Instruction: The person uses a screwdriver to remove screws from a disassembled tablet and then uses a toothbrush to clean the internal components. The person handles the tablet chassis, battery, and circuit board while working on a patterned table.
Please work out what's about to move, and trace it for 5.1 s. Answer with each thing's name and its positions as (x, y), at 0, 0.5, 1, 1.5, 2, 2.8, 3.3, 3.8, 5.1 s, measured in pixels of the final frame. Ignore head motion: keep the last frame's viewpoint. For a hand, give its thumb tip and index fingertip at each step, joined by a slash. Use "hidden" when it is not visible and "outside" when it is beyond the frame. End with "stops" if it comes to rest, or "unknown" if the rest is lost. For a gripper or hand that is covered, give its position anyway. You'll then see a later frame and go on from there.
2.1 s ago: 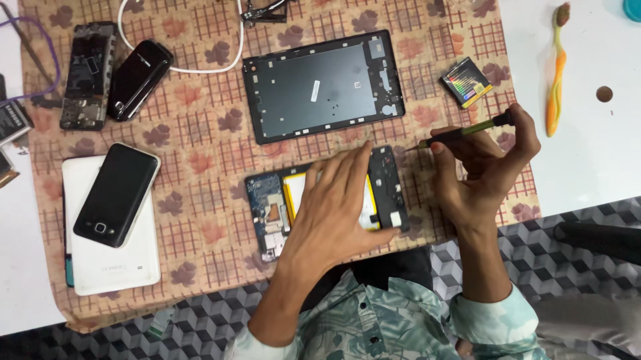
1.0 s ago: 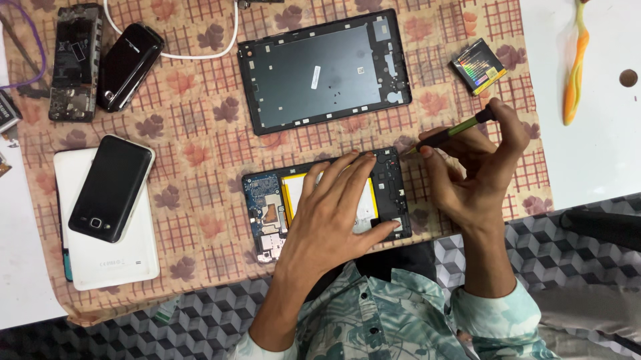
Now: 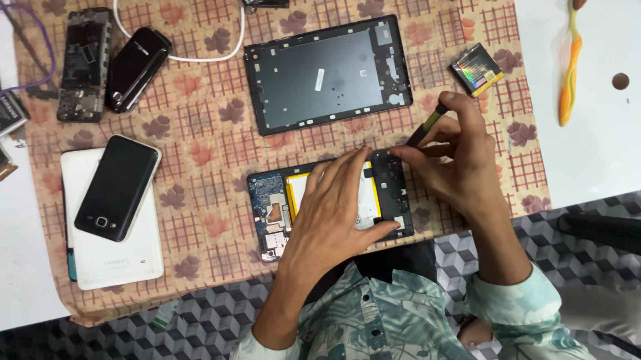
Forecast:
black and green screwdriver: (424, 129) (422, 131) (427, 128) (431, 128) (431, 129) (426, 135) (438, 129) (460, 125) (440, 140)
left hand: (394, 228)/(362, 147) (395, 228)/(366, 146) (407, 240)/(388, 165) (410, 239)/(386, 163) (410, 233)/(387, 165) (413, 214)/(389, 162) (405, 176)/(393, 158) (400, 171)/(403, 155) (406, 234)/(371, 152)
right hand: (399, 148)/(440, 96) (402, 153)/(437, 102) (410, 146)/(450, 94) (411, 147)/(448, 97) (413, 157)/(452, 100) (411, 152)/(454, 102) (423, 149)/(458, 95) (439, 144)/(503, 88) (422, 152)/(475, 121)

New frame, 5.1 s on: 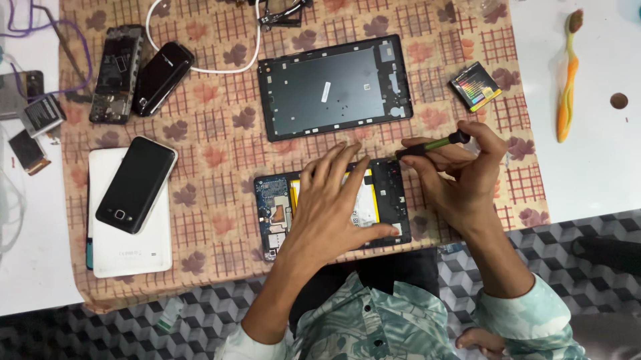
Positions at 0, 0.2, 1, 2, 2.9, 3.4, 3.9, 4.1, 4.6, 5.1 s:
black and green screwdriver: (429, 147) (424, 145) (389, 131) (393, 125) (386, 135) (390, 133) (389, 132) (393, 133) (457, 145) (458, 154)
left hand: (396, 235)/(365, 157) (390, 253)/(361, 160) (388, 244)/(359, 171) (395, 245)/(364, 166) (394, 233)/(367, 166) (388, 212)/(369, 168) (383, 200)/(370, 166) (372, 186)/(372, 170) (374, 174)/(379, 161) (375, 159)/(370, 153)
right hand: (413, 159)/(459, 129) (412, 158)/(454, 126) (382, 154)/(393, 105) (382, 148)/(399, 92) (380, 151)/(400, 101) (381, 154)/(395, 99) (385, 155)/(403, 100) (382, 159)/(403, 100) (430, 163)/(499, 112) (431, 171)/(501, 122)

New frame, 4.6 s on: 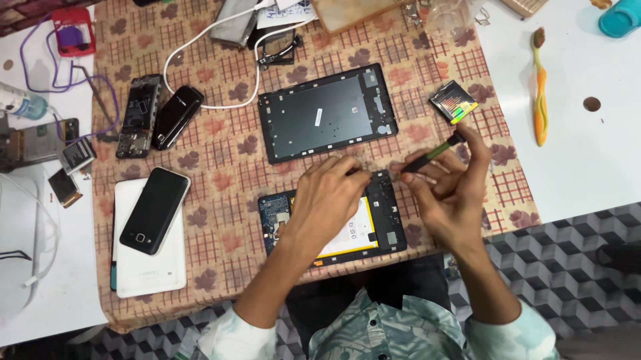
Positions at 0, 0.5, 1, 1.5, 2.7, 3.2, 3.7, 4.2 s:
black and green screwdriver: (429, 157) (434, 167) (432, 169) (435, 169) (442, 170) (447, 172) (450, 173) (479, 185)
black plastic speaker cover: (386, 210) (386, 210) (386, 210) (386, 210) (386, 210) (382, 212) (381, 211) (399, 186)
left hand: (360, 188)/(364, 177) (361, 176)/(357, 170) (361, 179)/(363, 169) (357, 179)/(357, 174) (389, 249)/(357, 165) (388, 248)/(369, 167) (382, 238)/(367, 159) (410, 220)/(385, 135)
right hand: (408, 176)/(460, 126) (412, 184)/(469, 136) (412, 185)/(467, 137) (414, 185)/(469, 137) (421, 174)/(478, 149) (431, 171)/(487, 147) (435, 172)/(488, 153) (477, 177)/(512, 165)

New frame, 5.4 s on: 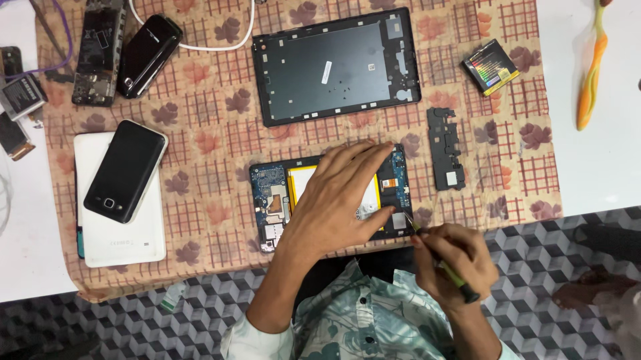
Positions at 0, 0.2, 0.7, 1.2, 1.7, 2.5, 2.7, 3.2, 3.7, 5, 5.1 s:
black and green screwdriver: (445, 266) (413, 271) (408, 255) (456, 259) (453, 210) (453, 207) (461, 205) (458, 207) (469, 209) (528, 137) (518, 134)
small blue circuit board: (401, 177) (401, 177) (401, 177) (401, 177) (404, 177) (404, 176) (406, 175) (407, 176) (435, 155) (454, 140) (454, 140)
left hand: (389, 210)/(388, 144) (386, 212)/(386, 145) (390, 213)/(390, 151) (396, 211)/(394, 171) (392, 198)/(395, 178) (397, 187)/(390, 180) (399, 186)/(391, 178) (399, 188)/(389, 178) (395, 188)/(385, 177) (373, 189)/(386, 155) (371, 190)/(384, 155)
right hand: (417, 235)/(429, 237) (399, 241)/(399, 244) (398, 240)/(392, 235) (444, 218)/(442, 215) (408, 207)/(419, 192) (412, 207)/(417, 199) (415, 207)/(419, 199) (413, 206)/(423, 200) (441, 186)/(451, 184) (499, 135)/(523, 105) (491, 132)/(517, 101)

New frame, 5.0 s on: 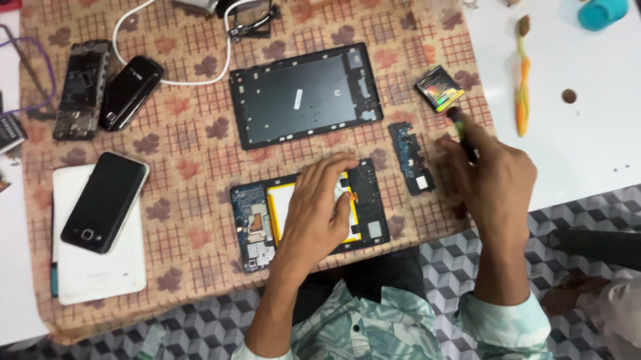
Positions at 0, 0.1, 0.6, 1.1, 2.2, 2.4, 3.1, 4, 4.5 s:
black and green screwdriver: (468, 143) (460, 141) (457, 138) (455, 128) stops
left hand: (345, 196)/(353, 163) (343, 196)/(351, 163) (348, 194)/(351, 161) (348, 190)/(352, 154) (342, 188)/(354, 157) (343, 192)/(356, 162) (340, 188)/(346, 150) (339, 193)/(354, 157) (342, 191)/(356, 156)
right hand: (447, 144)/(462, 119) (440, 143)/(457, 116) (457, 140)/(465, 127) (453, 145)/(458, 140) (426, 159)/(429, 152) (430, 159)/(434, 153) (351, 286)/(385, 190) (543, 166)/outside (570, 156)/outside

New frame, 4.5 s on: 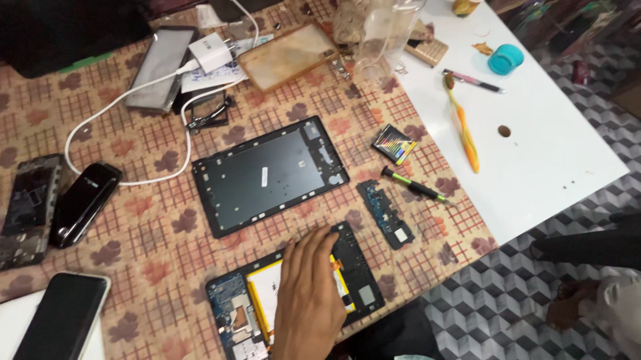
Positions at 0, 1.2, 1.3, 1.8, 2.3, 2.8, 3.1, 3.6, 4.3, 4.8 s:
yellow-orange toothbrush: (462, 122) (462, 122) (462, 122) (456, 126) (455, 129) (447, 129) (447, 129) (447, 123) (380, 242) (363, 292)
left hand: (323, 275)/(329, 235) (320, 282)/(328, 238) (319, 281)/(327, 237) (318, 276)/(322, 234) (319, 274)/(325, 232) (323, 273)/(326, 233) (322, 269)/(323, 232) (321, 269)/(319, 233) (327, 268)/(293, 225) (326, 267)/(299, 223)
right hand: (515, 199)/(605, 150) (435, 315)/(413, 245) (444, 293)/(427, 241) (475, 144)/(481, 141) (463, 154)/(492, 131) (420, 213)/(448, 164) (420, 200)/(418, 191) (456, 135)/(461, 125) (406, 255)/(387, 240) (387, 322)/(369, 297)

